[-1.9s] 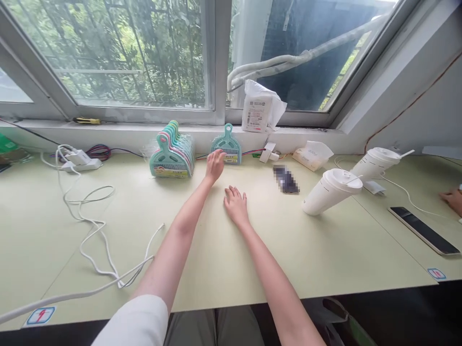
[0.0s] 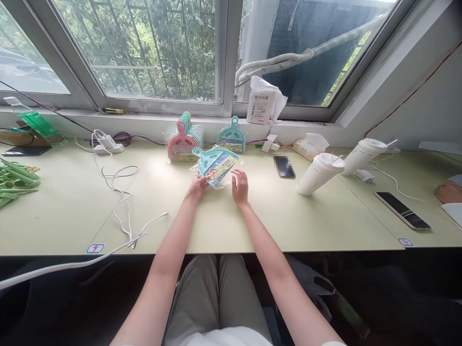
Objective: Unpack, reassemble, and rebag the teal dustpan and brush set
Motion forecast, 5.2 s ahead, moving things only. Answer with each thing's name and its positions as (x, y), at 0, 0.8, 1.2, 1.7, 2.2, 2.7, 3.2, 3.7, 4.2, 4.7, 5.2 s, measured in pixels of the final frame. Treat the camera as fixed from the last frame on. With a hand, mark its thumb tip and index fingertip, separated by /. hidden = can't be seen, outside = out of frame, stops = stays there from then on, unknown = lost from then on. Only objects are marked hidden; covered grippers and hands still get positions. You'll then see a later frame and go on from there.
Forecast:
teal dustpan: (216, 164) (226, 173) (215, 179) (213, 190) (228, 174) (223, 171) (218, 172) (226, 175) (236, 178) (235, 181) (231, 179)
teal brush with blue bristles: (215, 164) (224, 172) (214, 178) (214, 190) (228, 173) (222, 170) (218, 172) (224, 176) (230, 181) stops
colorful paper label card: (221, 171) (230, 180) (221, 183) (221, 192) (234, 176) (234, 173) (271, 182) (293, 195) stops
clear plastic bag: (216, 168) (226, 176) (213, 175) (189, 167) (174, 179) (168, 184) stops
left hand: (211, 176)/(207, 168) (207, 168)/(213, 165) (189, 168)/(195, 166) (199, 171)/(196, 169) (173, 174)/(159, 167) (209, 172)/(211, 176) (204, 170)/(207, 173) unknown
right hand: (234, 176)/(230, 172) (233, 175)/(237, 175) (226, 179)/(229, 177) (223, 185)/(225, 182) (238, 175)/(241, 174) (237, 172)/(236, 175) (279, 179)/(272, 174) (270, 179)/(277, 177) (231, 176)/(232, 172) (237, 175)/(236, 176) (242, 173)/(236, 176)

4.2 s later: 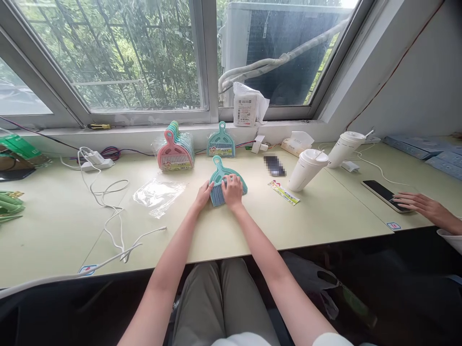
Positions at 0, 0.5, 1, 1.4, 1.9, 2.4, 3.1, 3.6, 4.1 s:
teal dustpan: (227, 183) (227, 185) (223, 184) (202, 186) (202, 187) (202, 187) (202, 187) (204, 187) (205, 186)
teal brush with blue bristles: (222, 186) (223, 187) (220, 186) (258, 189) (255, 189) (254, 192) (254, 192) (254, 191) (243, 198)
left hand: (214, 182)/(216, 186) (213, 184)/(214, 191) (205, 181)/(207, 188) (185, 182)/(186, 183) (177, 178)/(182, 181) (167, 179)/(172, 178) (174, 179)/(178, 180) (188, 185)/(187, 186) (188, 188)/(191, 185)
right hand: (223, 181)/(224, 177) (229, 179)/(228, 180) (232, 178)/(227, 181) (250, 180)/(247, 182) (248, 186)/(245, 182) (247, 181)/(241, 176) (220, 192)/(213, 193) (247, 187)/(245, 186) (241, 189)/(235, 185)

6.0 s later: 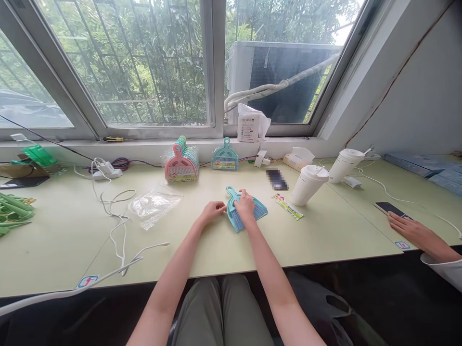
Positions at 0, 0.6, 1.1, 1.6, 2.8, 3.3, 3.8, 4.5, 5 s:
teal dustpan: (244, 210) (237, 204) (233, 205) (233, 203) (205, 206) (206, 206) (205, 208) (208, 204) (205, 202)
teal brush with blue bristles: (245, 209) (237, 203) (233, 204) (233, 203) (205, 208) (206, 208) (204, 210) (206, 203) (204, 201)
colorful paper label card: (288, 207) (288, 207) (288, 207) (288, 207) (243, 223) (239, 248) (217, 225) (213, 213) (210, 209)
left hand: (227, 207)/(225, 213) (217, 204)/(220, 199) (211, 204)/(218, 202) (211, 202)/(218, 200) (197, 204)/(195, 199) (201, 207)/(196, 199) (199, 205)/(197, 199) (207, 210)/(195, 197) (202, 206)/(193, 197)
right hand: (238, 201)/(239, 192) (229, 201)/(228, 196) (226, 203)/(225, 199) (225, 203)/(224, 200) (253, 216)/(250, 215) (234, 234)/(230, 221) (224, 211)/(224, 209) (220, 200)/(222, 202) (215, 204)/(215, 203)

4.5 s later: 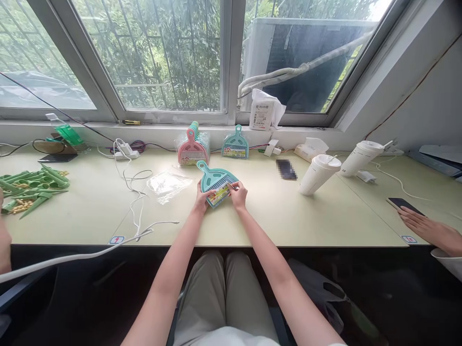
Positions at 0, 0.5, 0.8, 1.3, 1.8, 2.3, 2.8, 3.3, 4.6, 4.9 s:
teal dustpan: (217, 185) (215, 183) (224, 180) (221, 181) (221, 186) (220, 190) (219, 190) (218, 190) (224, 176) (228, 174)
teal brush with blue bristles: (217, 183) (214, 181) (223, 178) (220, 180) (220, 185) (219, 188) (218, 189) (217, 188) (223, 174) (227, 172)
colorful paper label card: (222, 193) (219, 189) (227, 186) (224, 186) (224, 188) (223, 192) (222, 192) (222, 192) (228, 182) (232, 179)
clear plastic bag: (168, 185) (168, 185) (168, 185) (187, 187) (182, 185) (186, 183) (182, 183) (193, 176) (215, 169) (222, 170)
left hand: (216, 190)/(205, 178) (212, 187)/(203, 178) (195, 180)/(185, 175) (203, 184)/(206, 188) (188, 187)/(188, 177) (192, 186)/(193, 180) (193, 186)/(194, 180) (198, 181)/(200, 178) (215, 184)/(221, 183) (222, 186)/(228, 184)

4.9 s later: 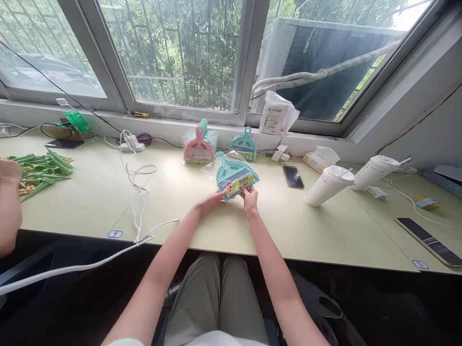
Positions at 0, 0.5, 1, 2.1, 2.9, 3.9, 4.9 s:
teal dustpan: (235, 177) (240, 174) (239, 171) (229, 175) (231, 175) (221, 175) (225, 181)
teal brush with blue bristles: (234, 175) (239, 172) (238, 169) (228, 173) (230, 173) (220, 173) (224, 179)
colorful paper label card: (239, 184) (243, 182) (241, 181) (232, 184) (233, 183) (224, 182) (227, 189)
clear plastic bag: (229, 172) (237, 172) (239, 173) (229, 179) (230, 178) (222, 181) (225, 184)
left hand: (227, 190)/(233, 188) (230, 190)/(235, 184) (232, 194)/(231, 178) (224, 186)/(220, 174) (224, 185)/(223, 174) (215, 184)/(214, 176) (218, 188)/(218, 183)

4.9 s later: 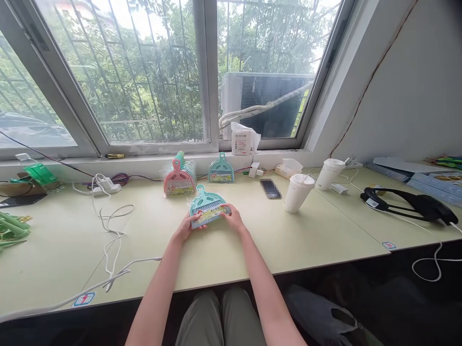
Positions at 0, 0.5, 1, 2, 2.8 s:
teal dustpan: (208, 207) (210, 205) (214, 207) (210, 204) (215, 190)
teal brush with blue bristles: (207, 205) (210, 203) (213, 205) (210, 202) (215, 188)
colorful paper label card: (211, 214) (213, 213) (216, 216) (211, 213) (215, 199)
clear plastic bag: (209, 210) (211, 208) (214, 210) (210, 207) (215, 193)
left hand: (202, 216)/(201, 210) (205, 216)/(204, 211) (207, 218)/(206, 209) (195, 214)/(196, 214) (203, 200)/(202, 202)
right hand: (221, 212)/(221, 208) (226, 206)/(225, 205) (227, 210)/(230, 201) (222, 213)/(226, 210) (229, 200)/(228, 197)

